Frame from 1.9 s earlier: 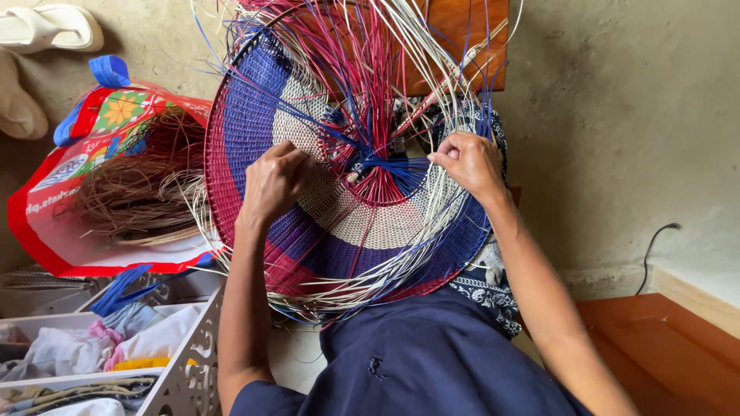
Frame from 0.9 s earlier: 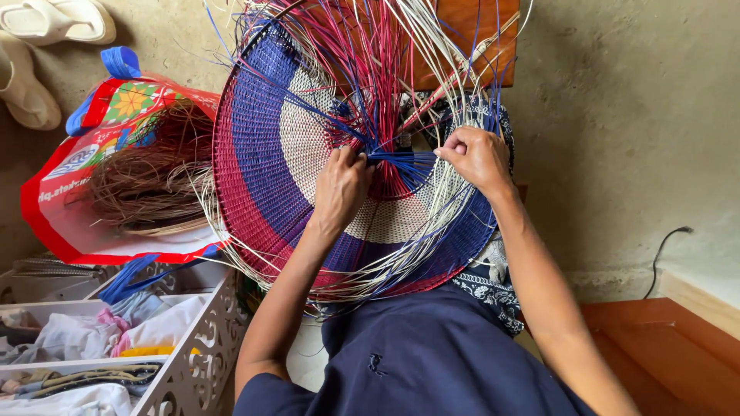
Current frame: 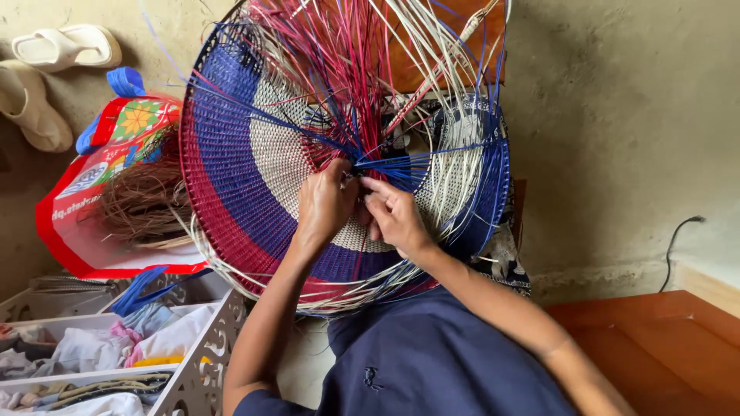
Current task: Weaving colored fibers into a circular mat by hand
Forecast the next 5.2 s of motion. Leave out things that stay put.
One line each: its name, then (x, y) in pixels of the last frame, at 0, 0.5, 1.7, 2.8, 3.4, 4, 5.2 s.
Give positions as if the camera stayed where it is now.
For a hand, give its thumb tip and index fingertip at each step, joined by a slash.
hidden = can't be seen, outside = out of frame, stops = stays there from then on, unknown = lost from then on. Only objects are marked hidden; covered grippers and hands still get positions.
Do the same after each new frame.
round red, blue and cream woven mat with loose fibers: (345, 168) (332, 180) (334, 193) (351, 178) (353, 179) (350, 179) (385, 175)
left hand: (357, 181)/(350, 169) (348, 201)/(342, 186) (350, 204)/(350, 186) (353, 192)/(354, 184) (364, 182)/(356, 181) (362, 200)/(361, 188) (401, 191)/(402, 174)
right hand: (368, 198)/(362, 179) (364, 205)/(359, 182) (385, 225)/(381, 234) (353, 198)/(333, 192) (374, 214)/(370, 199) (377, 207)/(370, 192) (412, 189)/(411, 184)

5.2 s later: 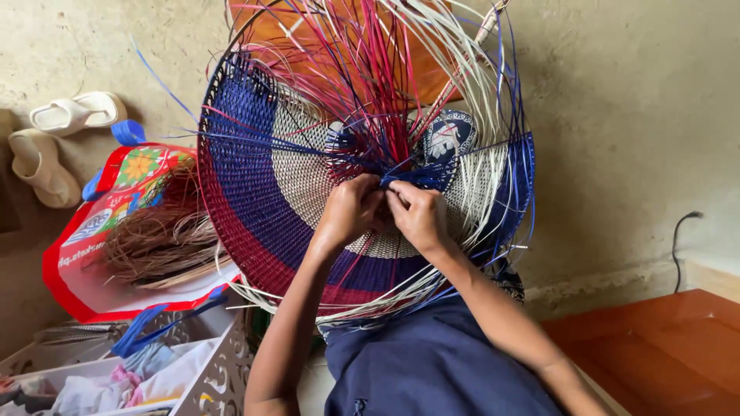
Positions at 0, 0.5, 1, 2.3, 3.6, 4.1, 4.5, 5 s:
left hand: (381, 196)/(381, 181) (386, 198)/(386, 185) (374, 197)/(377, 181) (375, 197)/(378, 190) (372, 188)/(372, 178) stops
right hand: (390, 192)/(388, 187) (391, 197)/(390, 191) (406, 204)/(405, 210) (389, 214)/(387, 185) (381, 186)/(379, 183) (400, 185)/(396, 188) (399, 186)/(399, 189) (381, 184)/(389, 187)

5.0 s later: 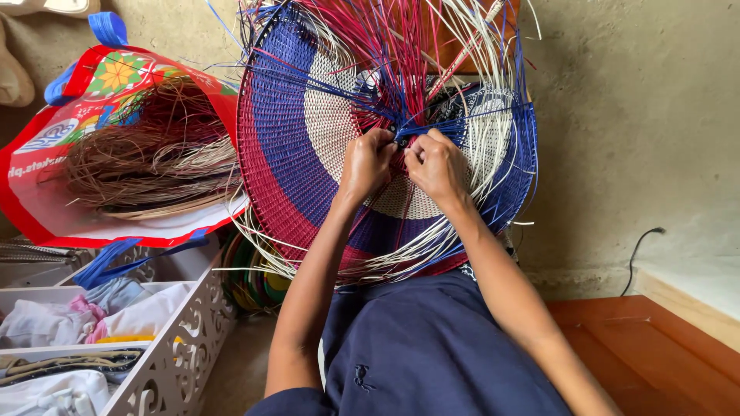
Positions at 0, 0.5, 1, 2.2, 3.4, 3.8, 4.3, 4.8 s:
right hand: (408, 152)/(416, 157) (415, 147)/(417, 155) (441, 160)/(443, 170) (403, 149)/(404, 150) (408, 147)/(408, 141) (402, 156)/(404, 163) (406, 164)/(406, 172) (405, 162)/(403, 174)

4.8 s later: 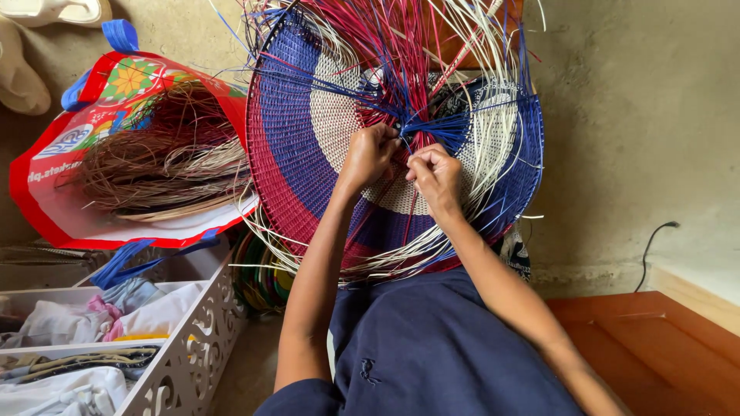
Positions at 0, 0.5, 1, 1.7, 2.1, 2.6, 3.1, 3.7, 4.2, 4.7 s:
round red, blue and cream woven mat with loose fibers: (394, 138) (394, 139) (394, 140) (392, 139) (396, 139) (396, 157) (375, 151) (339, 151) (357, 166) (390, 162)
left hand: (399, 147)/(401, 136) (402, 148)/(404, 138) (398, 147)/(401, 139) (405, 140)/(392, 150) (396, 133)/(390, 145) (390, 133)/(384, 138) outside (424, 91)/(409, 48) unknown
right hand: (410, 157)/(408, 169) (406, 143)/(403, 148) (402, 134)/(395, 126) (376, 90)/(376, 91) (370, 86)/(372, 84) (519, 125)/(514, 115) (512, 186)/(513, 183) (479, 165)/(487, 154) (489, 187)/(494, 179) (491, 222)/(503, 222)

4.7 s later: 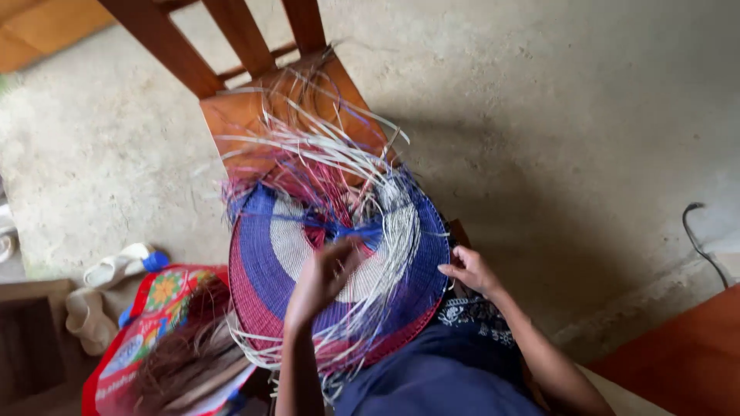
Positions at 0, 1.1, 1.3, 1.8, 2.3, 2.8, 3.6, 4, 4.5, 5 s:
round red, blue and cream woven mat with loose fibers: (339, 258) (336, 261) (333, 257) (330, 250) (328, 250) (333, 257) (330, 253) (326, 242) (331, 250) (331, 250)
left hand: (369, 267)/(369, 264) (339, 197)/(339, 197) (279, 178)/(279, 180) (359, 218)/(360, 216) (377, 213)/(378, 218) (377, 215)/(373, 225) (384, 220)/(385, 219) (384, 214)/(375, 222) (387, 222)/(388, 222) (388, 221)/(390, 221)
right hand: (440, 268)/(451, 264) (411, 197)/(410, 185) (411, 198)/(409, 186) (384, 187)/(396, 178) (360, 165)/(360, 159) (355, 55)/(371, 36) (394, 225)/(381, 214) (416, 66)/(416, 82) (387, 218)/(394, 208) (385, 212)/(395, 214)

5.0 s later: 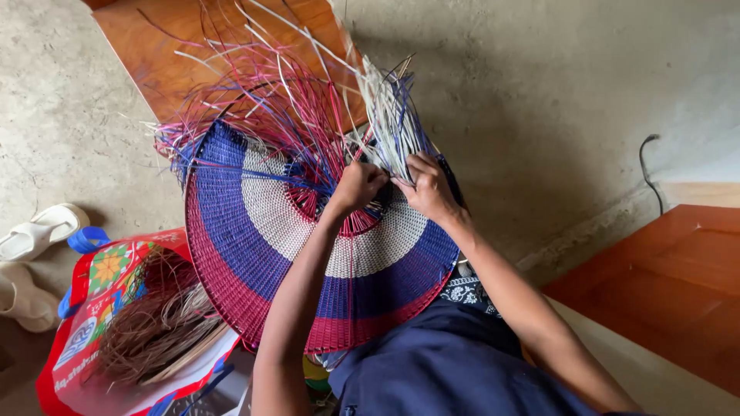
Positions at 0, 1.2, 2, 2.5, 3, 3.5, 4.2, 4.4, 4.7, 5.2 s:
left hand: (385, 182)/(386, 181) (392, 177)/(388, 179) (391, 179)/(386, 180) (393, 173)/(384, 178) (395, 173)/(386, 176) (396, 171)/(391, 152) (393, 167)/(391, 162) (396, 167)/(392, 160) (394, 166)/(389, 164) (392, 165)/(385, 168)
right hand: (392, 179)/(405, 182) (391, 149)/(404, 148) (390, 168)/(409, 167) (390, 158)/(399, 156) (400, 153)/(415, 158) (396, 157)/(403, 158) (389, 143)/(402, 145) (395, 155)/(402, 151) (393, 158)/(404, 156) (395, 162)/(405, 161)

